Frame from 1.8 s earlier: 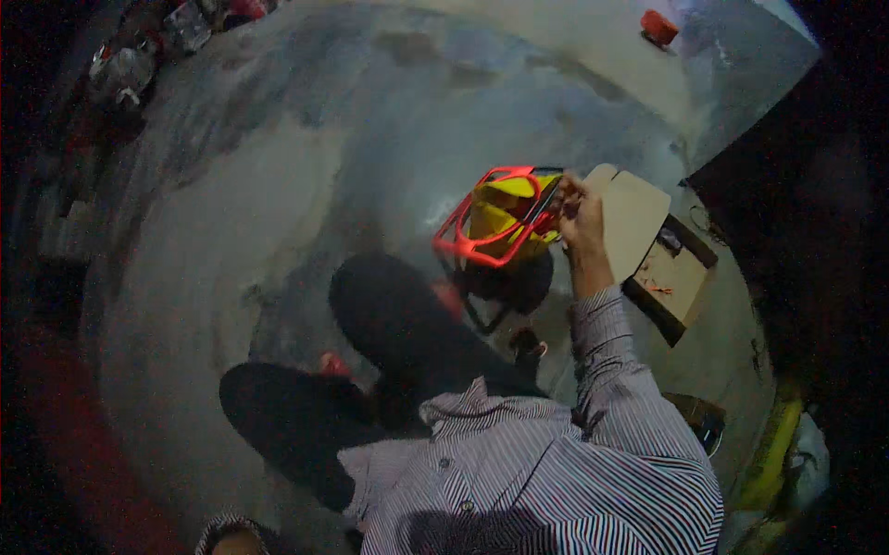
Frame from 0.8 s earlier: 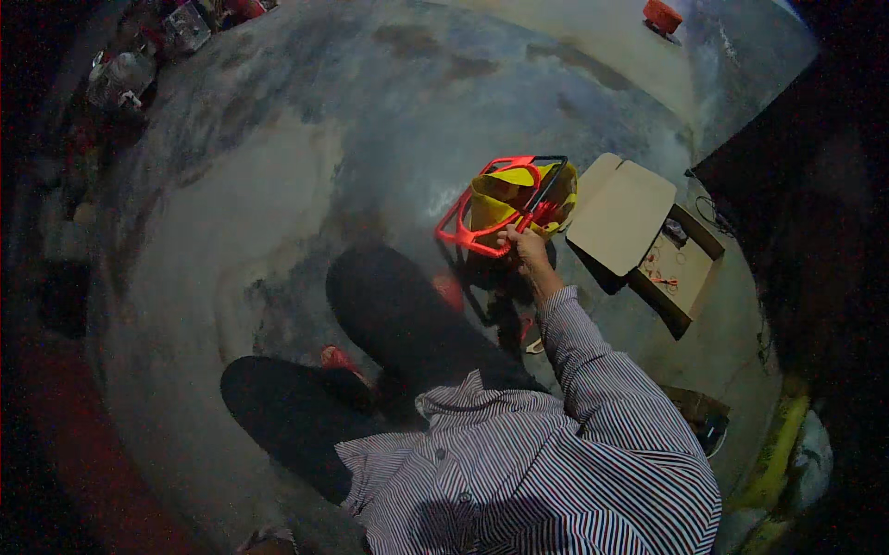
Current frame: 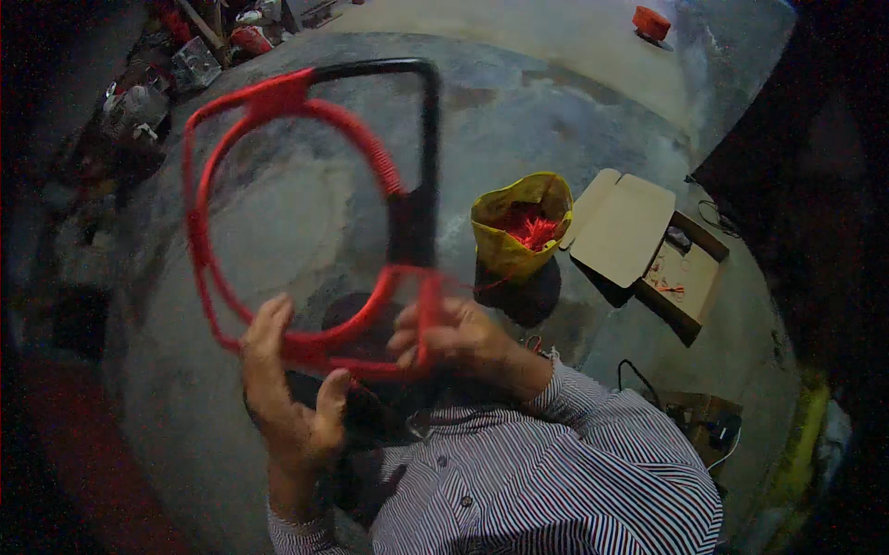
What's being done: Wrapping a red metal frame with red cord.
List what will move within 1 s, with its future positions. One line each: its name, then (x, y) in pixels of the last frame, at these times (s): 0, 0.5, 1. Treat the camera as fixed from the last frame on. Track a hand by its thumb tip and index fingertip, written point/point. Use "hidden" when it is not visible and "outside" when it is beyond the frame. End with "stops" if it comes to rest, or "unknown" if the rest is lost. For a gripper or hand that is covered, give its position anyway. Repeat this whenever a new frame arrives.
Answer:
black metal frame with inner ring, partly wrapped in red cord: (306, 222) (290, 394) (314, 398)
left hand: (346, 365)/(293, 315) (334, 398)/(338, 391) (363, 403)/(370, 401)
right hand: (430, 336)/(405, 320) (420, 409)/(405, 410) (520, 228)/(519, 226)

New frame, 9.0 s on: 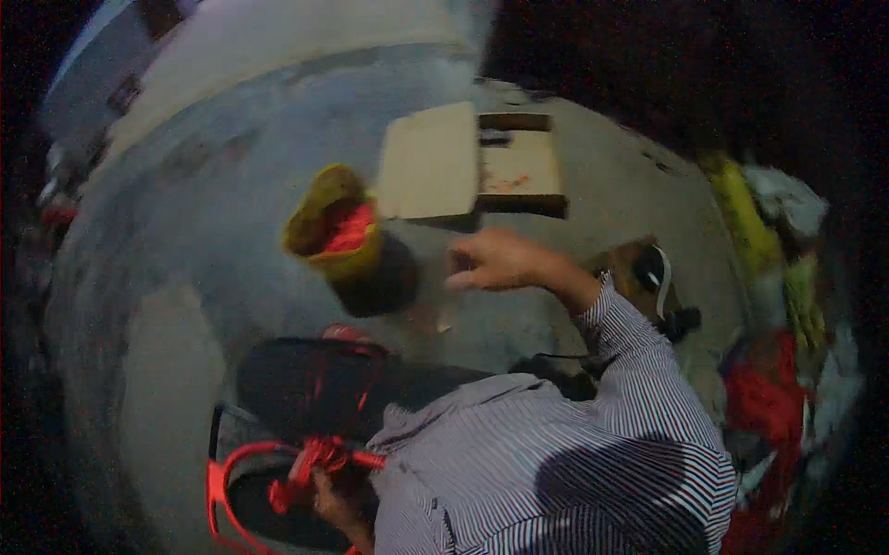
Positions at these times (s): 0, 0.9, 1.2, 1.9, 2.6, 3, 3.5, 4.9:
black metal frame with inner ring, partly wrapped in red cord: (278, 486) (286, 497) (286, 496) (288, 498) (292, 499) (290, 502) (293, 500) (297, 503)
bundle of red cord: (308, 469) (274, 486) (255, 475) (320, 409) (318, 400) (317, 385) (314, 423) (365, 423)
left hand: (320, 468)/(318, 458) (346, 469)/(325, 464) (345, 498)/(331, 498) (322, 460)/(333, 458) (315, 461)/(323, 451) (298, 459)/(304, 452) (312, 458)/(315, 448) (309, 469)/(299, 444)
right hand: (450, 288)/(462, 268) (296, 477)/(275, 462) (281, 482)/(262, 473) (332, 422)/(334, 414) (320, 421)/(323, 422) (313, 403)/(319, 404) (324, 446)/(331, 446) (384, 413)/(353, 417)

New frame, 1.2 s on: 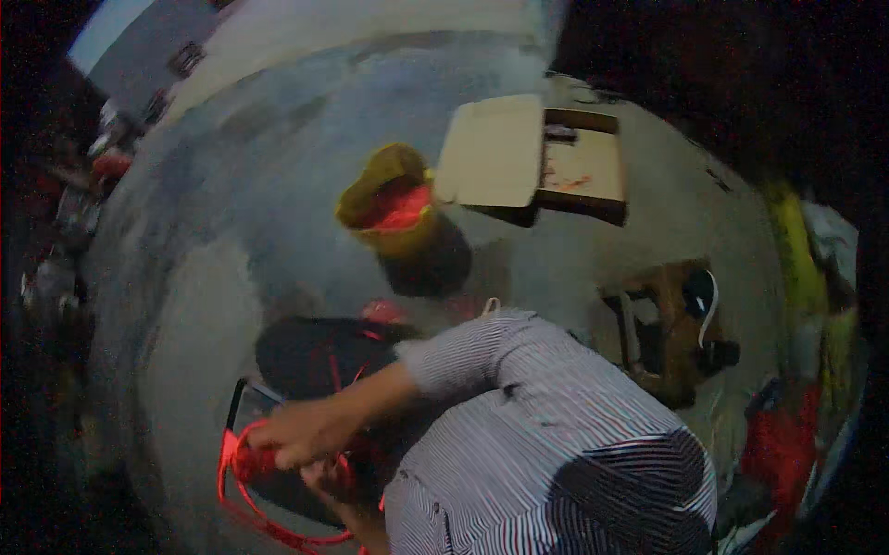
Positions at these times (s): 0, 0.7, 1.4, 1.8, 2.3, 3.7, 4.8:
bundle of red cord: (264, 456) (342, 398) (341, 390) (342, 374) (334, 410) (386, 417) (387, 320)
left hand: (353, 485)/(339, 483) (336, 447)/(348, 446) (329, 446)/(339, 437) (313, 441)/(319, 436) (327, 443)/(331, 433) (322, 453)/(316, 428) (310, 465)/(307, 444)
right hand: (289, 467)/(272, 455) (352, 412)/(356, 404) (340, 410)/(343, 411) (335, 392)/(342, 392) (340, 434)/(347, 434) (406, 411)/(374, 410) (383, 313)/(371, 306)

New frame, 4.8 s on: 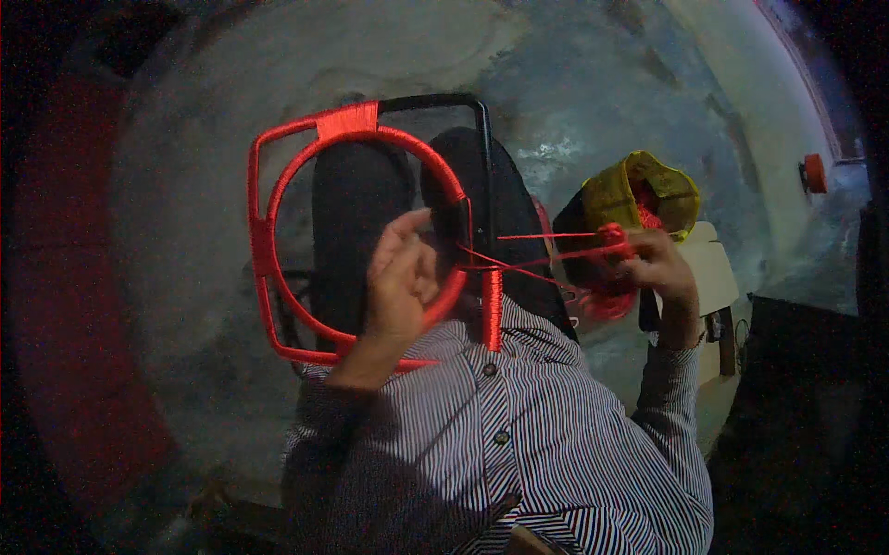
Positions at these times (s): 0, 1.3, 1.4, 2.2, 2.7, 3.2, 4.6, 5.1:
bundle of red cord: (608, 269) (594, 283) (593, 280) (416, 213) (452, 202) (631, 300) (522, 300) (461, 230)
left hand: (410, 236)/(427, 217) (450, 258)/(449, 256) (450, 258)/(449, 255) (441, 253)/(442, 224) (453, 253)/(459, 239) (453, 254)/(461, 235) (431, 239)/(455, 214) (425, 236)/(427, 228)
right hand: (622, 268)/(610, 245) (577, 285)/(577, 288) (574, 284)/(575, 285) (513, 244)/(517, 215) (500, 267)/(504, 241) (683, 298)/(669, 299) (552, 299)/(536, 262) (498, 237)/(498, 195)

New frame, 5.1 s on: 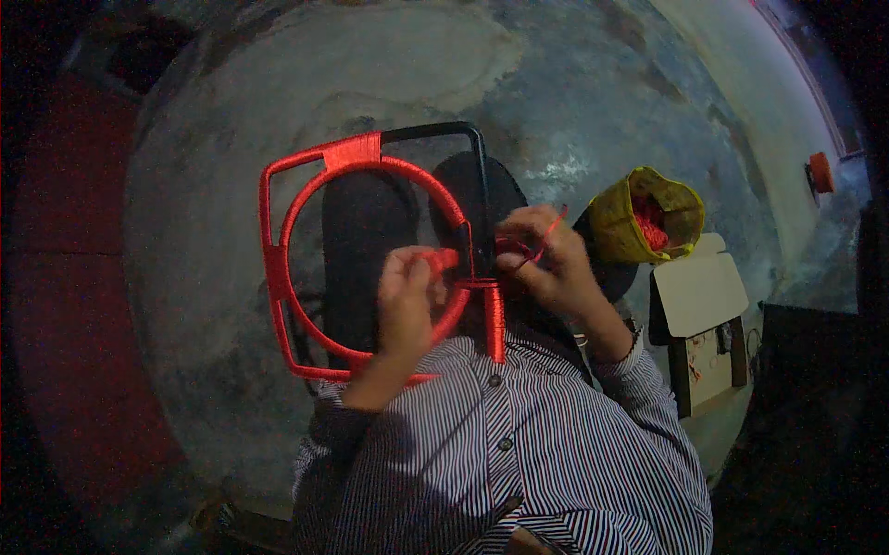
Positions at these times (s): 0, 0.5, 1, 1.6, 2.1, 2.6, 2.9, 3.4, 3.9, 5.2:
bundle of red cord: (465, 257) (561, 300) (595, 243) (555, 302) (569, 220) (406, 250) (436, 254) (647, 269) (551, 275) (719, 262)
left hand: (430, 264)/(433, 255) (423, 261)/(426, 245) (452, 268)/(468, 252) (452, 284)/(464, 273) (447, 282)/(463, 257) (446, 284)/(448, 265) (454, 286)/(456, 259) (449, 287)/(460, 267) (461, 296)/(456, 283) (441, 266)/(457, 263)
right hand: (501, 262)/(499, 222) (586, 286)/(578, 267) (590, 247)/(575, 225) (541, 307)/(540, 303) (574, 234)/(568, 205) (502, 287)/(502, 254) (513, 281)/(512, 257) (686, 218)/(661, 209) (526, 270)/(534, 251) (739, 243)/(733, 244)

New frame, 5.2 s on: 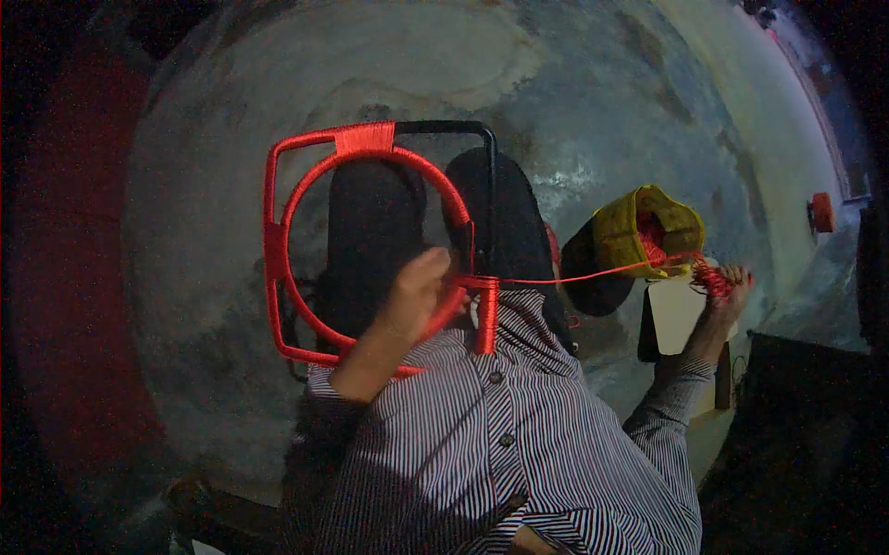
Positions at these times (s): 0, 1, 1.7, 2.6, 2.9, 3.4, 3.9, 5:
bundle of red cord: (714, 280) (460, 283) (658, 277) (573, 294) (570, 291) (444, 246) (466, 217) (617, 279)
left hand: (444, 258)/(460, 257) (431, 272)/(435, 264) (442, 239)/(462, 229) (450, 271)/(457, 266) (451, 271)/(455, 271) (441, 260)/(436, 226) (443, 269)/(442, 245) (458, 279)/(462, 261)
right hand: (735, 263)/(729, 264) (464, 285)/(455, 245) (679, 241)/(664, 229) (561, 295)/(557, 294) (556, 290)/(554, 287) (485, 267)/(467, 229) (502, 235)/(513, 202) (647, 242)/(630, 223)

